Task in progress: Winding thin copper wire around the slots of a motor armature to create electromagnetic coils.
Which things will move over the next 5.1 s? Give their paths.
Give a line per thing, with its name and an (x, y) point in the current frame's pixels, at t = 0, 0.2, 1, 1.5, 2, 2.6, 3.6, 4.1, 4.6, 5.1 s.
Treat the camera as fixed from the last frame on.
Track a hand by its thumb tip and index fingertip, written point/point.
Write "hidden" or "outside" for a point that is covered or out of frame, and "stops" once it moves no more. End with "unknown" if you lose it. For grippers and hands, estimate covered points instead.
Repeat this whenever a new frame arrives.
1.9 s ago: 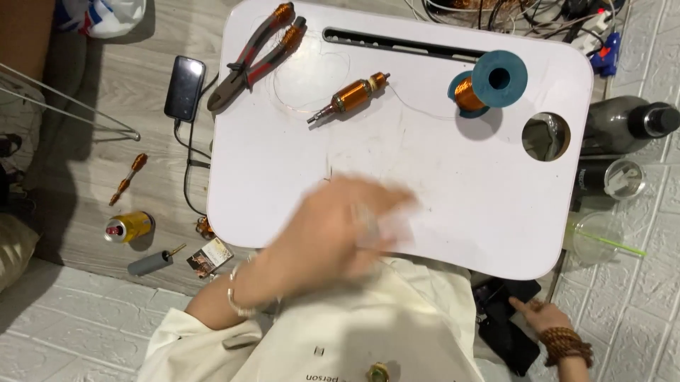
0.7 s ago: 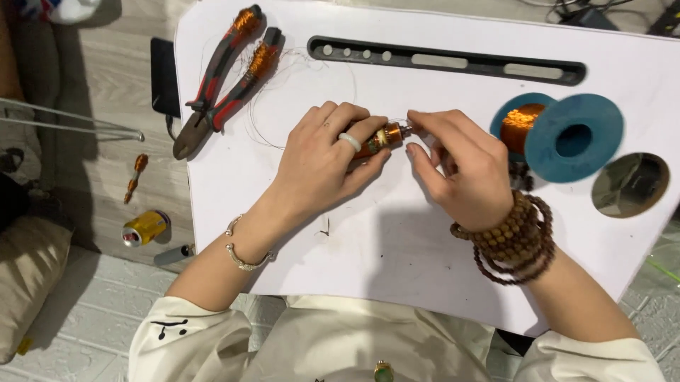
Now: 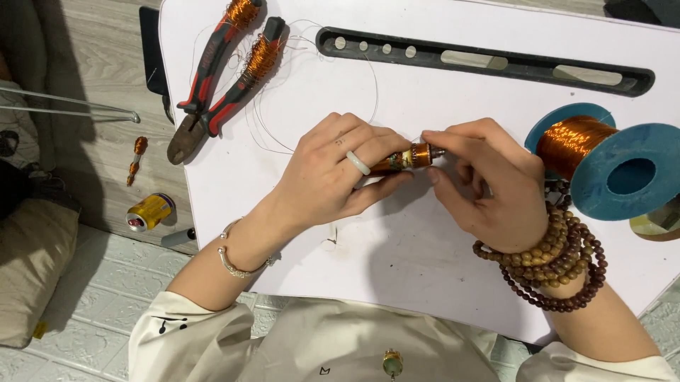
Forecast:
copper-wound motor armature: (391, 162) (385, 162) (380, 154) (387, 156) (378, 124) (392, 129) (399, 129) (401, 121) (395, 126) (405, 128)
left hand: (407, 174)/(408, 141) (403, 175)/(406, 150) (410, 177)/(405, 150) (409, 183)/(407, 159) (422, 205)/(419, 159) (405, 231)/(405, 198) (399, 234)/(401, 204) (401, 231)/(403, 198) (414, 224)/(412, 189) (414, 212)/(408, 179)
right hand: (435, 168)/(427, 135) (429, 175)/(421, 141) (419, 173)/(420, 144) (417, 179)/(414, 148) (427, 192)/(424, 158) (422, 208)/(413, 180) (421, 210)/(413, 183) (422, 203)/(417, 171) (424, 204)/(419, 175) (425, 195)/(426, 164)

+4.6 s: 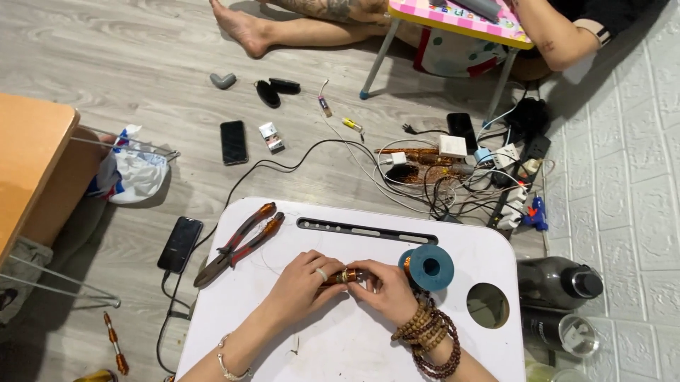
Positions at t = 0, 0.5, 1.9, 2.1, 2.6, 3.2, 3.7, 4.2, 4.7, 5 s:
copper-wound motor armature: (337, 278) (338, 270) (333, 256) (335, 253) (337, 250) (337, 251) (334, 245) (333, 238) (339, 244) (344, 259)
thin copper wire strand: hidden hidden hidden hidden hidden hidden hidden (346, 254) (357, 260) (364, 277)
left hand: (346, 288)/(343, 268) (345, 281)/(341, 263) (343, 265)/(344, 243) (344, 259)/(343, 242) (344, 253)/(345, 234) (344, 255)/(348, 238) (341, 255)/(345, 229) (341, 247)/(343, 225) (346, 254)/(347, 227) (351, 263)/(352, 246)
right hand: (353, 286)/(348, 267) (352, 278)/(350, 258) (354, 261)/(354, 249) (357, 255)/(354, 240) (356, 257)/(354, 237) (358, 257)/(354, 238) (357, 255)/(359, 228) (357, 265)/(355, 261) (369, 268)/(368, 257) (372, 268)/(375, 263)

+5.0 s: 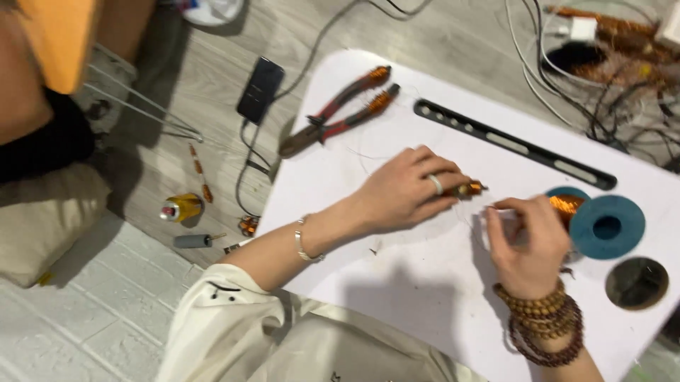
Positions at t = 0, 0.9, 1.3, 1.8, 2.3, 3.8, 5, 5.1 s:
copper-wound motor armature: (449, 192) (434, 218) (422, 230) (422, 233) (428, 219) (439, 203) stops
thin copper wire strand: (467, 218) hidden hidden hidden hidden (455, 224) (456, 228) (457, 230)
left hand: (458, 200)/(466, 178) (446, 240)/(453, 222) (433, 255)/(438, 235) (431, 254)/(436, 237) (433, 241)/(441, 224) (440, 207)/(454, 195) stops
right hand: (483, 210)/(490, 206) (462, 227)/(470, 200) (445, 241)/(448, 220) (441, 245)/(443, 221) (447, 236)/(450, 214) (460, 219)/(470, 193) (464, 219)/(471, 200) (469, 218)/(475, 199)

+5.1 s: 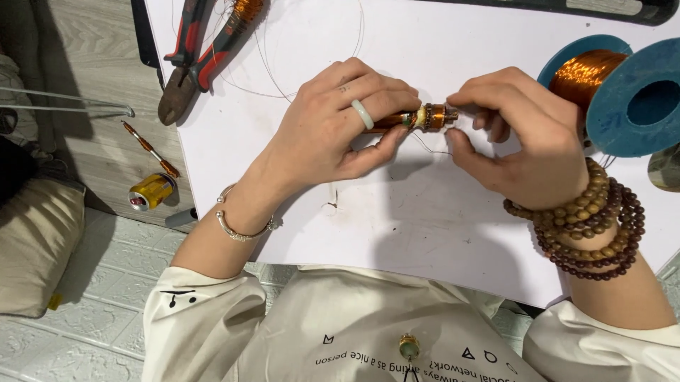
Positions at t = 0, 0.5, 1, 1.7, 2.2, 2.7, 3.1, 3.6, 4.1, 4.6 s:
thin copper wire strand: (433, 147) (439, 146) (449, 128) (456, 129) (458, 134) (461, 134) (467, 135) (466, 144) (457, 161) (454, 160)
left hand: (403, 125)/(414, 106) (403, 125)/(414, 107) (403, 124)/(413, 108) (403, 128)/(414, 107) (401, 125)/(412, 107) (400, 126)/(412, 106) (411, 139)/(417, 106) (411, 142)/(418, 110) stops
right hand: (448, 127)/(449, 98) (445, 126)/(450, 103) (433, 132)/(438, 107) (444, 131)/(443, 109) (426, 135)/(435, 108) (444, 139)/(449, 103) (455, 139)/(464, 119) (455, 148)/(458, 126) (449, 169)/(447, 150) (427, 159)/(441, 155)

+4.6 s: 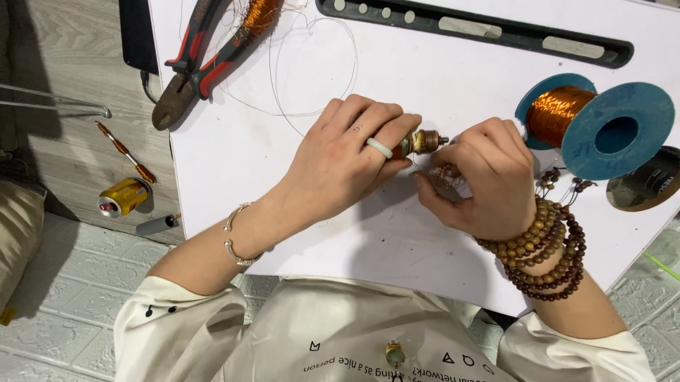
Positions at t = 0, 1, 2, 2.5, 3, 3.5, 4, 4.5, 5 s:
copper-wound motor armature: (396, 146) (386, 149) (384, 142) (383, 145) (382, 143) stops
thin copper wire strand: (448, 175) (438, 129) (437, 126) (438, 125) (441, 125) (438, 120) stops
left hand: (407, 160)/(414, 121) (395, 164)/(397, 141) (406, 161)/(409, 118) (405, 159)/(410, 127) (403, 156)/(410, 125) (408, 164)/(411, 120) (409, 164)/(414, 121) (406, 151)/(414, 114) (402, 158)/(421, 115)
right hand: (423, 173)/(437, 170) (411, 157)/(423, 155) (424, 159)/(438, 159) (429, 146)/(440, 153) (434, 143)/(442, 153) (435, 141)/(448, 159) (435, 136)/(448, 153) (428, 141)/(438, 156) (432, 137)/(442, 156)

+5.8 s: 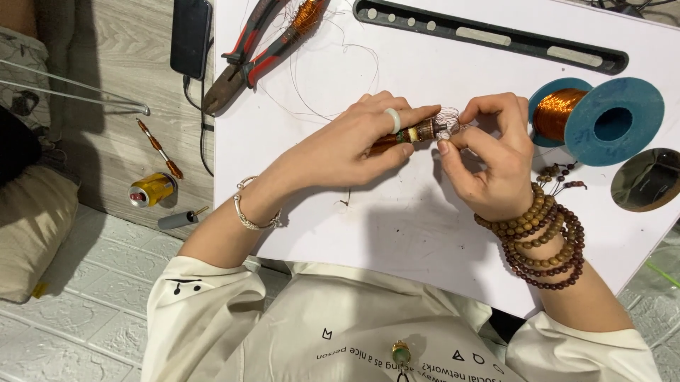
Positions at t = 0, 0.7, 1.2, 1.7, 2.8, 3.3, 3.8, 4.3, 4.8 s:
left hand: (405, 152)/(433, 115) (415, 148)/(431, 115) (415, 142)/(432, 112) (416, 140)/(438, 119) (413, 140)/(436, 127) (410, 130)/(434, 115) (410, 130)/(439, 119) (411, 148)/(437, 125) (411, 134)/(437, 115)
right hand: (442, 136)/(451, 156) (444, 136)/(455, 156) (436, 143)/(446, 162) (445, 141)/(452, 159) (449, 147)/(456, 161) (453, 145)/(462, 157) (462, 140)/(470, 149) (465, 132)/(473, 143) (448, 149)/(455, 158)

